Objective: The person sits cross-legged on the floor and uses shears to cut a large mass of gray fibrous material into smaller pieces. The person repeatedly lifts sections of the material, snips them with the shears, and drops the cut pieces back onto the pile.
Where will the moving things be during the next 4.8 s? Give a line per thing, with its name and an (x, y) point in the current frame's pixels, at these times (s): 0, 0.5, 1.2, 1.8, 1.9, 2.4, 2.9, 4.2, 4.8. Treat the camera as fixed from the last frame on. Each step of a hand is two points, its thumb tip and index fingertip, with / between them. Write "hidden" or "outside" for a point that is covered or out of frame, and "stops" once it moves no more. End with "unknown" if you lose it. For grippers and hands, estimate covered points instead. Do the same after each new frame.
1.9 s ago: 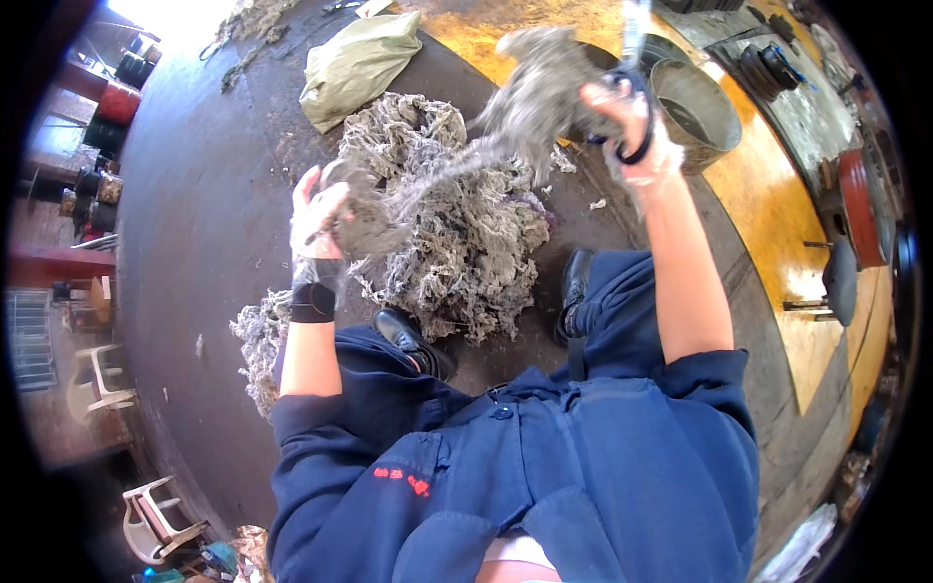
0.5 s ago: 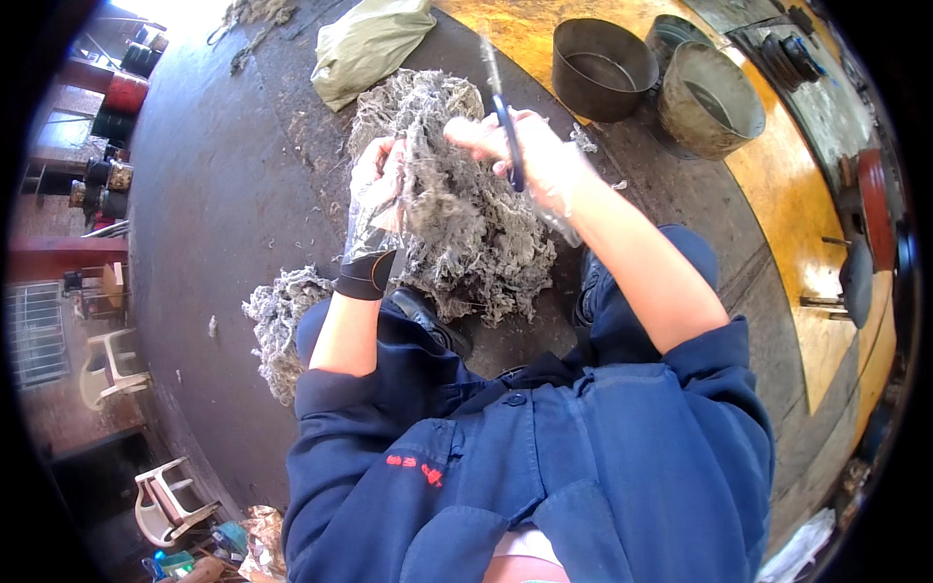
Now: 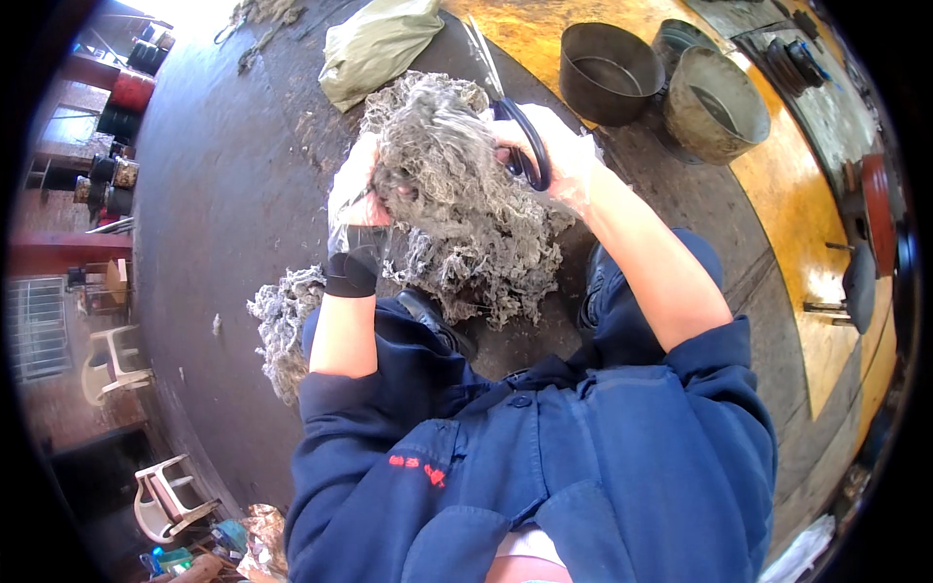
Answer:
black-handled shears: (504, 106) (475, 118) (584, 55) (414, 130) (433, 111) (459, 123) (435, 131) (476, 149) (450, 201)
gray fiber clump: (434, 163) (443, 188) (435, 142) (455, 222) (409, 196) (209, 169) (186, 161) (312, 303) (290, 334)
left hand: (367, 144)/(391, 140) (426, 156)/(419, 147) (310, 151)/(343, 135) (441, 206)/(440, 170) (389, 196)/(383, 171) (111, 220)/(150, 151) (73, 185)/(148, 104) (271, 314)/(284, 307) (264, 330)/(267, 335)
right hand: (484, 130)/(481, 132) (438, 157)/(488, 145) (545, 78)/(543, 77) (407, 162)/(423, 159) (407, 139)/(429, 145) (422, 153)/(463, 161) (401, 162)/(427, 174) (481, 176)/(490, 170) (427, 219)/(445, 239)

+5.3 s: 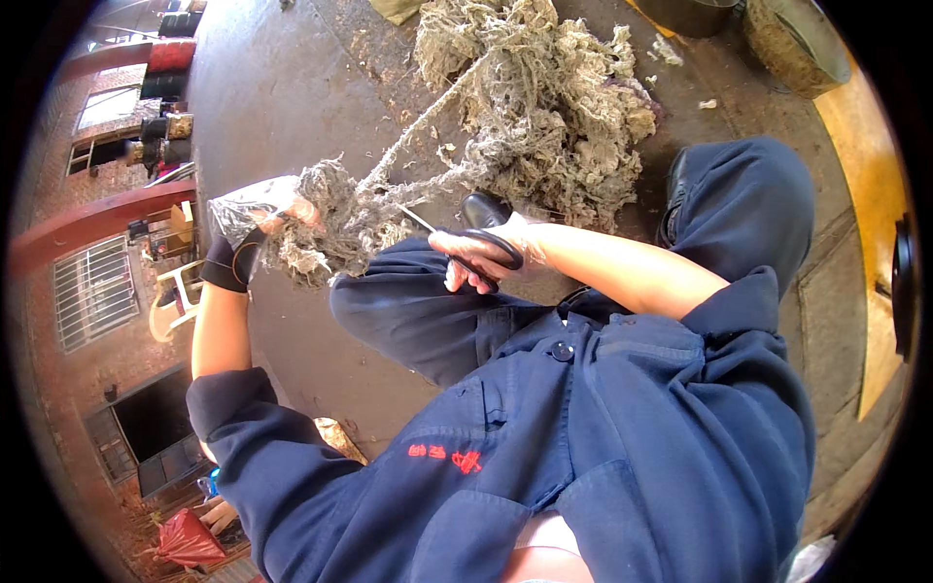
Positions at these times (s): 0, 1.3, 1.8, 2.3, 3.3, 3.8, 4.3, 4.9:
black-handled shears: (445, 238) (452, 157) (542, 34) outside outside outside (481, 75) (455, 72)
gray fiber clump: (324, 222) (407, 203) (269, 236) hidden hidden hidden hidden hidden
gray fiber clump: hidden hidden hidden hidden (491, 24) (379, 49) (350, 114) (336, 148)
left hand: (281, 213)/(288, 209) (404, 205)/(414, 181) (281, 242)/(273, 232) (346, 182)/(337, 168) (457, 36)/(469, 24) (303, 51)/(324, 39) (302, 111)/(322, 95) (289, 131)/(311, 128)
right hand: (430, 240)/(459, 287) (437, 145)/(465, 189) (526, 18)/(538, 65) outside outside outside/(555, 48) (470, 58)/(483, 110) (441, 71)/(471, 98)

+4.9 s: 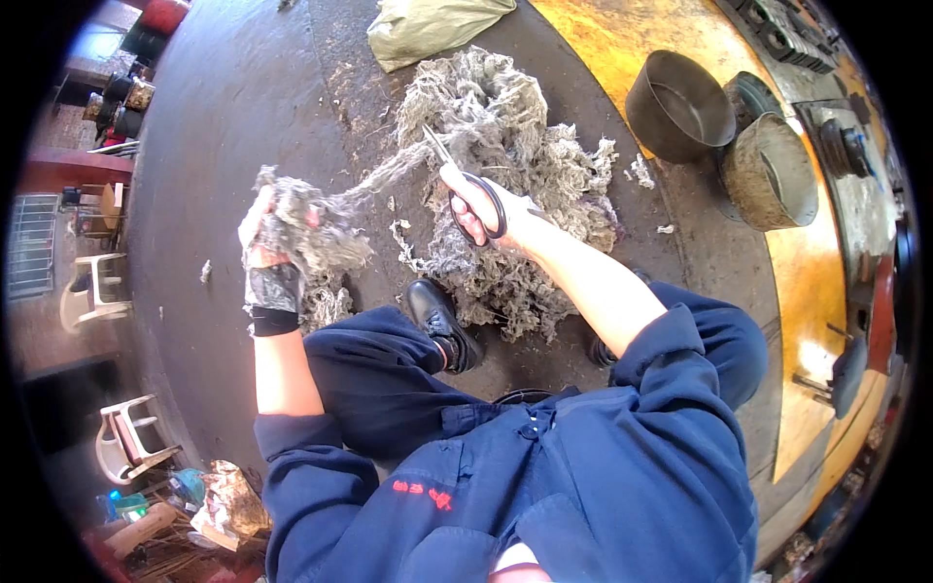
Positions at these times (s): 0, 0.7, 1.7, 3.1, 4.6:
black-handled shears: (456, 175) (656, 183) (739, 193) (605, 144) (687, 81)
gray fiber clump: (309, 226) (225, 278) hidden hidden hidden
gray fiber clump: hidden hidden (467, 226) (517, 183) (591, 159)
left hand: (261, 190)/(287, 193) (227, 290)/(225, 289) (479, 253)/(456, 233) (472, 130)/(464, 140) (602, 290)/(549, 217)
right hand: (443, 170)/(464, 208) (621, 188)/(650, 217) (718, 173)/(705, 195) (565, 155)/(567, 158) (634, 35)/(612, 34)

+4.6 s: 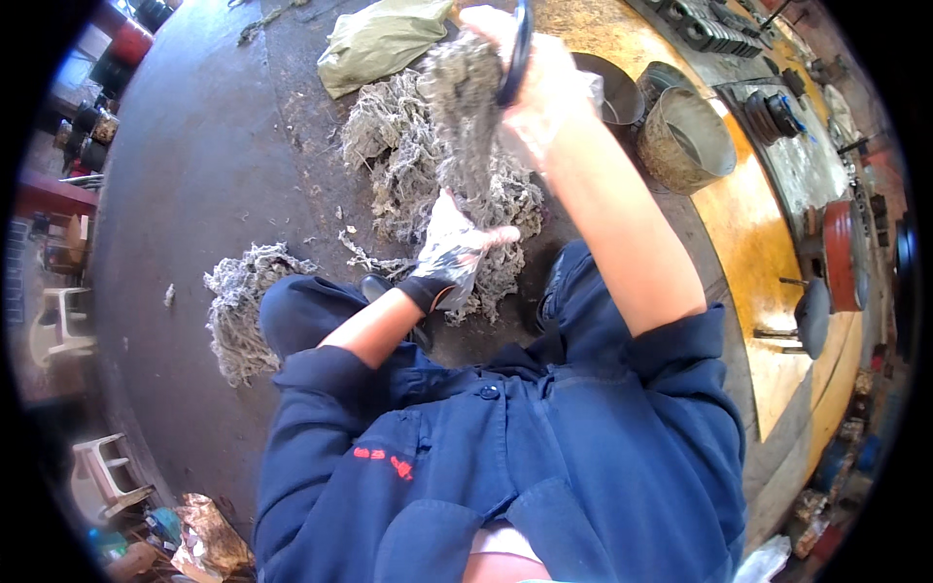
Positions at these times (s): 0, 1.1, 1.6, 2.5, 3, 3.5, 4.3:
black-handled shears: (520, 36) (447, 86) (446, 101) (431, 185) (380, 221) (383, 207) (515, 100)
gray fiber clump: (464, 102) (403, 129) (418, 141) (276, 127) (284, 147) (290, 173) (181, 319)
left hand: (514, 234)/(463, 187) (359, 117)/(373, 109) (439, 176)/(421, 110) (245, 151)/(252, 123) (238, 158)/(266, 127) (265, 163)/(303, 146) (158, 312)/(164, 313)
right hand: (474, 16)/(469, 22) (436, 102)/(447, 116) (424, 112)/(419, 128) (418, 169)/(422, 236) (392, 190)/(363, 277) (394, 175)/(386, 246) (496, 94)/(505, 124)

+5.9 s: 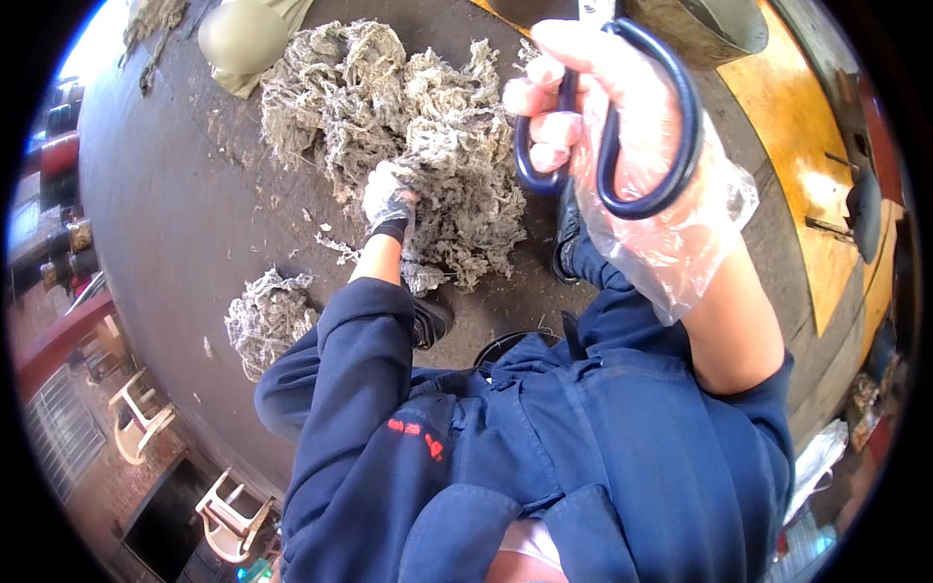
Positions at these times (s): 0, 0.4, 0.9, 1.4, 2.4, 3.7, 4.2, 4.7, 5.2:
black-handled shears: (601, 51) (458, 60) (354, 180) (387, 155) outside outside (294, 144) (278, 91) outside
gray fiber clump: (423, 182) (376, 173) (316, 227) (345, 204) (372, 117) (345, 148) (332, 218) (372, 157) (347, 158)
left hand: (410, 191)/(390, 170) (340, 198)/(336, 181) (259, 217)/(264, 196) (318, 205)/(304, 169) (246, 198)/(252, 192) (292, 192)/(320, 174) (269, 191)/(278, 155) (390, 210)/(361, 157) (245, 223)/(240, 172)
right hand: (546, 26)/(548, 70) (418, 108)/(437, 108) (352, 233)/(382, 210) (379, 166)/(381, 164) outside (338, 45)/(347, 46) (334, 205)/(343, 163) (268, 170)/(270, 107) outside

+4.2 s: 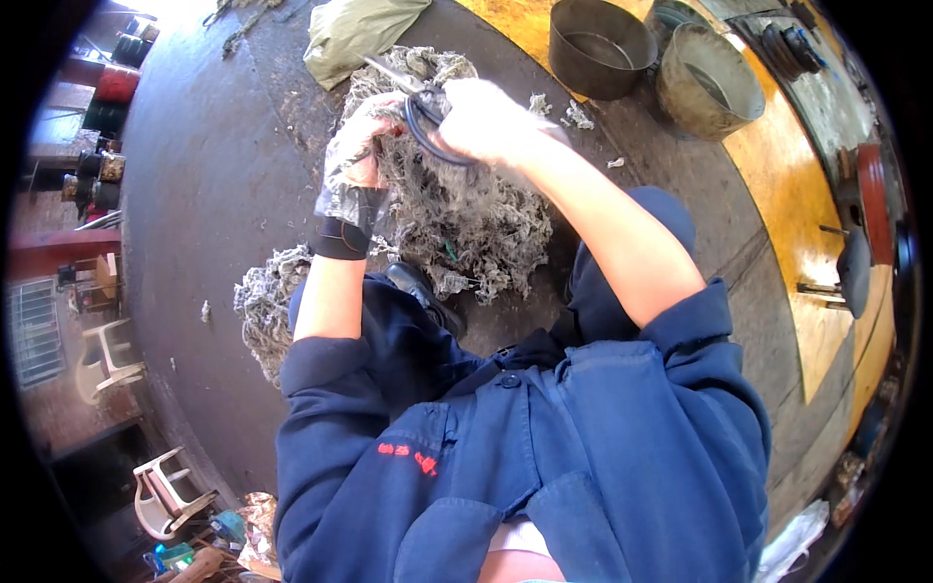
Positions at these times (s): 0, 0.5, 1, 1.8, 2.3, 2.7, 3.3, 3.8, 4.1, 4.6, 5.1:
black-handled shears: (417, 96) (470, 35) (563, 10) (541, 17) (591, 15) outside hidden hidden hidden (367, 32) (350, 72)
gray fiber clump: (423, 160) (473, 123) (459, 113) (507, 114) (492, 115) (501, 103) (420, 44) (301, 100) (333, 68) (393, 114) (383, 143)
left hand: (386, 119)/(401, 100) (456, 186)/(442, 141) (350, 139)/(358, 105) (447, 176)/(456, 156) (408, 179)/(412, 152) (373, 192)/(374, 188) (367, 172)/(363, 160) (416, 165)/(341, 86) (427, 189)/(432, 166) (389, 163)/(399, 150) (370, 145)/(364, 100)
right hand: (432, 148)/(443, 126) (444, 71)/(453, 44) (558, 22)/(578, 23) (548, 44)/(520, 51) (548, 20)/(525, 22) outside unknown

